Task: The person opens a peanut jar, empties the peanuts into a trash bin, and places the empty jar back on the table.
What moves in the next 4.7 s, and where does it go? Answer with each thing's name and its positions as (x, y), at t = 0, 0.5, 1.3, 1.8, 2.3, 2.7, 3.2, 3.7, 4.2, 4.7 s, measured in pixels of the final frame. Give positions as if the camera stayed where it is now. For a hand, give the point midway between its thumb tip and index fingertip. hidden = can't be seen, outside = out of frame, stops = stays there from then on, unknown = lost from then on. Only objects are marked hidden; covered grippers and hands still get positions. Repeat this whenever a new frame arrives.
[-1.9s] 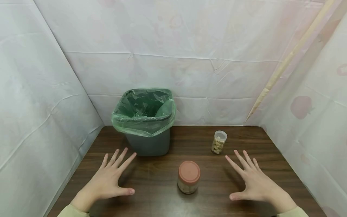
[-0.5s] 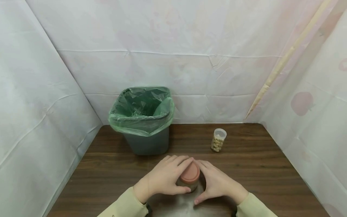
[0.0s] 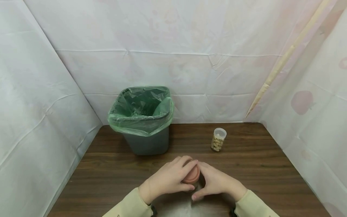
clear plastic peanut jar: (192, 181) (196, 174) (194, 170) (192, 167) (192, 162) stops
round reddish-brown jar lid: (189, 172) (189, 170) (185, 165) (183, 162) (182, 157) stops
left hand: (196, 177) (195, 173) (191, 168) (188, 162) (187, 155) (186, 155) (182, 159) (184, 162) (184, 159) (184, 157)
right hand: (188, 183) (186, 176) (185, 172) (185, 167) (184, 162) stops

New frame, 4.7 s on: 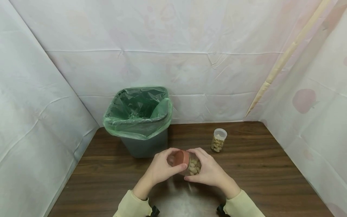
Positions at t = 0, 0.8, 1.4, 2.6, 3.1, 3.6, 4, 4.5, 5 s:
left hand: (183, 160) (184, 160) (185, 161) (185, 166) (184, 162) (184, 162) (184, 160) (185, 166) (186, 168)

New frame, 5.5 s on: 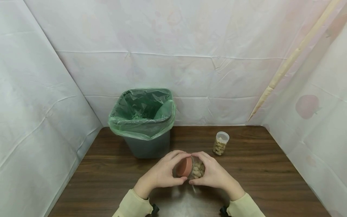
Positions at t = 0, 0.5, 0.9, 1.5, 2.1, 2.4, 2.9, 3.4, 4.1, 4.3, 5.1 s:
clear plastic peanut jar: (196, 169) (196, 169) (196, 169) (197, 168) (198, 166) (199, 163) (202, 161) stops
round reddish-brown jar lid: (184, 166) (182, 165) (181, 164) (180, 163) (177, 161) (175, 159) (175, 170) (169, 174) (166, 174) stops
left hand: (188, 169) (187, 163) (186, 164) (184, 161) (182, 158) (180, 158) (179, 172) (172, 178) (170, 178) (170, 178) (170, 168)
right hand: (189, 170) (188, 171) (188, 171) (189, 169) (191, 168) (194, 165) (197, 163) stops

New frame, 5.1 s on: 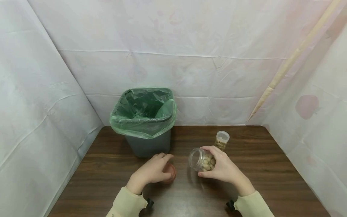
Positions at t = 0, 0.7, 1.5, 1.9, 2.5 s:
clear plastic peanut jar: (203, 161) (211, 155) (208, 135) (205, 121) (192, 102)
left hand: (171, 167) (131, 150) (114, 104) (119, 105) (120, 105)
right hand: (199, 163) (207, 157) (204, 136) (201, 119) (189, 98)

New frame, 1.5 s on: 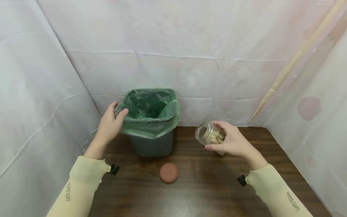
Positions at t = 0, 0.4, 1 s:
clear plastic peanut jar: (211, 135) (208, 121) (196, 102)
right hand: (207, 136) (204, 120) (192, 99)

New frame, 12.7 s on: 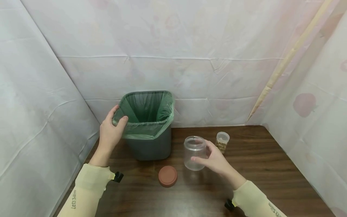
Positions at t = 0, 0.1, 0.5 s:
clear plastic peanut jar: (195, 153) (194, 157) (193, 165)
right hand: (193, 151) (191, 155) (191, 164)

